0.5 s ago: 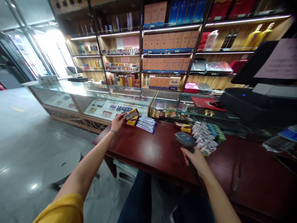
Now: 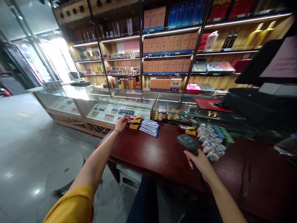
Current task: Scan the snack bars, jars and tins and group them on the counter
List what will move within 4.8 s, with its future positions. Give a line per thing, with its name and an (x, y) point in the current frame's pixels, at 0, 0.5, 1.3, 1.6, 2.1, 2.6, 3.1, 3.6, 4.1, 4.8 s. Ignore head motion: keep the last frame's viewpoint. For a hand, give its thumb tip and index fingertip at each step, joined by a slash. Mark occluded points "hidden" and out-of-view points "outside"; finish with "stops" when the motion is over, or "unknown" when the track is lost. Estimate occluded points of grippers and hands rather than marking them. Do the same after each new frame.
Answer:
gray handheld barcode scanner: (188, 144) (189, 143) (200, 145) (214, 148) (223, 146) (228, 141) (227, 144) (201, 150) (187, 153) (187, 144)
yellow and brown snack bar: (187, 128) (187, 128) (187, 128) (187, 128) (187, 128) (189, 128) (187, 133) (171, 136) (170, 137) (155, 130)
left hand: (127, 121)/(129, 119) (126, 125)/(130, 121) (147, 125)/(150, 123) (165, 128)/(168, 126) (181, 133)/(185, 129) (183, 132)/(187, 129) (180, 132)/(180, 130) (165, 135)/(164, 132) (163, 136)/(164, 132) (149, 130)/(149, 127)
right hand: (183, 150)/(188, 154) (184, 149)/(188, 151) (195, 152)/(200, 153) (207, 155)/(213, 158) (217, 152)/(221, 155) (221, 146)/(227, 150) (218, 148)/(223, 151) (196, 158)/(199, 156) (184, 162)/(184, 157) (183, 152)/(185, 149)

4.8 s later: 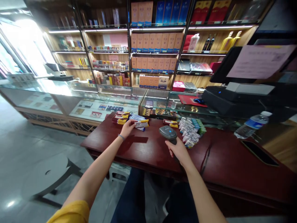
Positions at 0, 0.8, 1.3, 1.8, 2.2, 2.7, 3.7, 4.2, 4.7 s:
gray handheld barcode scanner: (168, 134) (161, 131) (161, 131) (162, 131) (163, 130) (176, 130) (200, 135) (201, 136) (194, 138)
yellow and brown snack bar: (141, 124) (122, 115) stops
yellow and brown snack bar: (171, 122) (171, 122) (171, 122) (171, 122) (171, 122) (171, 122) (171, 122) (172, 122) (161, 125)
left hand: (136, 124)/(136, 122) (115, 116)/(117, 115) (117, 113)/(118, 112) (117, 114)/(120, 112) (117, 114)/(120, 113) (132, 111)/(134, 108) (166, 126)/(168, 120) (167, 123)/(168, 122) (155, 124)/(156, 123)
right hand: (165, 141)/(167, 139) (157, 137)/(159, 135) (158, 136)/(160, 136) (158, 136)/(160, 135) (159, 136)/(161, 135) (171, 136)/(174, 135) (195, 139)/(198, 141) (195, 140)/(197, 143) (188, 144)/(190, 142)

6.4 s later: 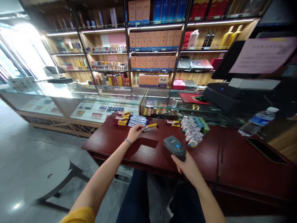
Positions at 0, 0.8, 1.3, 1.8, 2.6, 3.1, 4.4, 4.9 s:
gray handheld barcode scanner: (175, 147) (172, 141) (171, 138) (172, 139) (189, 142) (205, 144) (196, 148) (175, 151)
yellow and brown snack bar: (149, 128) (123, 113) stops
yellow and brown snack bar: (173, 123) (173, 123) (173, 123) (173, 123) (173, 123) (173, 123) (160, 126) (154, 127)
left hand: (143, 130)/(145, 127) (117, 112)/(119, 111) (117, 113)/(119, 112) (118, 115)/(121, 114) (147, 116)/(148, 115) (166, 125)/(168, 120) (155, 125)/(156, 128) (149, 126)/(149, 129)
right hand: (171, 155)/(173, 147) (168, 147)/(170, 142) (166, 144)/(169, 143) (167, 144)/(169, 143) (184, 147)/(186, 147) (200, 148)/(202, 149) (190, 154)/(191, 155) (172, 160)/(173, 150)

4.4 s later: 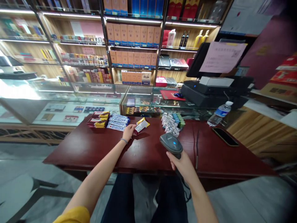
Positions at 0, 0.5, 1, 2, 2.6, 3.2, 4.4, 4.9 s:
gray handheld barcode scanner: (172, 144) (153, 151) (151, 151) (159, 143) (158, 143) (161, 143) (209, 161) (205, 160)
yellow and brown snack bar: (142, 125) (135, 127) (134, 126) (101, 115) stops
left hand: (136, 125)/(137, 127) (129, 127)/(130, 130) (129, 128)/(130, 128) (92, 119)/(95, 118) (92, 122)/(96, 120) (91, 119)/(95, 116) (173, 143)/(170, 130) (173, 142)/(171, 132)
right hand: (166, 151)/(168, 152) (149, 160)/(151, 149) (148, 160)/(150, 150) (154, 151)/(156, 151) (153, 150)/(156, 151) (155, 150)/(159, 152) (201, 167)/(203, 171) (198, 166)/(199, 169)

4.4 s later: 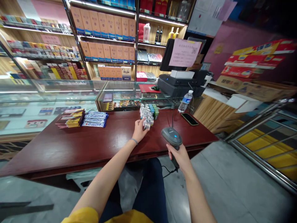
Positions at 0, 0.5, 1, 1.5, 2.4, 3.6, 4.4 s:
gray handheld barcode scanner: (172, 138) (169, 137) (157, 135) (133, 138) (131, 140) (130, 135) (156, 135)
small clear jar with silver lid: (146, 125) (146, 124) (118, 123) (107, 125) (101, 122) (58, 129) (58, 130)
left hand: (148, 130)/(145, 119) (149, 129)/(146, 121) (118, 125)/(116, 119) (106, 124)/(109, 120) (100, 123)/(99, 117) (66, 133)/(54, 127) (133, 127)/(130, 121)
right hand: (166, 143)/(168, 146) (163, 143)/(166, 145) (151, 141)/(154, 143) (131, 146)/(133, 139) (128, 148)/(130, 140) (126, 143)/(130, 144) (151, 142)/(153, 139)

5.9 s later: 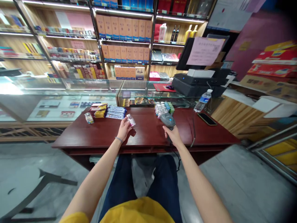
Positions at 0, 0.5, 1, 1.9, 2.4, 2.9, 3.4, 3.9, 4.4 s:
gray handheld barcode scanner: (168, 120) (150, 119) (145, 125) (144, 126) (146, 124) (147, 123) (149, 121) (176, 121) (189, 124)
small jar with silver lid and pink label: (131, 120) (125, 121) (123, 120) (120, 123) (88, 120) stops
left hand: (130, 121)/(128, 117) (124, 119)/(125, 118) (122, 118)/(122, 119) (121, 122)/(120, 120) (93, 124)/(86, 122) (93, 124)/(86, 121) (104, 120)/(97, 115) (153, 120)/(151, 113) (170, 123)/(168, 112)
right hand: (163, 126)/(166, 127) (147, 126)/(148, 122) (144, 131)/(144, 123) (144, 132)/(143, 124) (145, 130)/(146, 124) (145, 129)/(146, 124) (148, 128)/(148, 122) (173, 127)/(174, 124) (185, 129)/(187, 129)

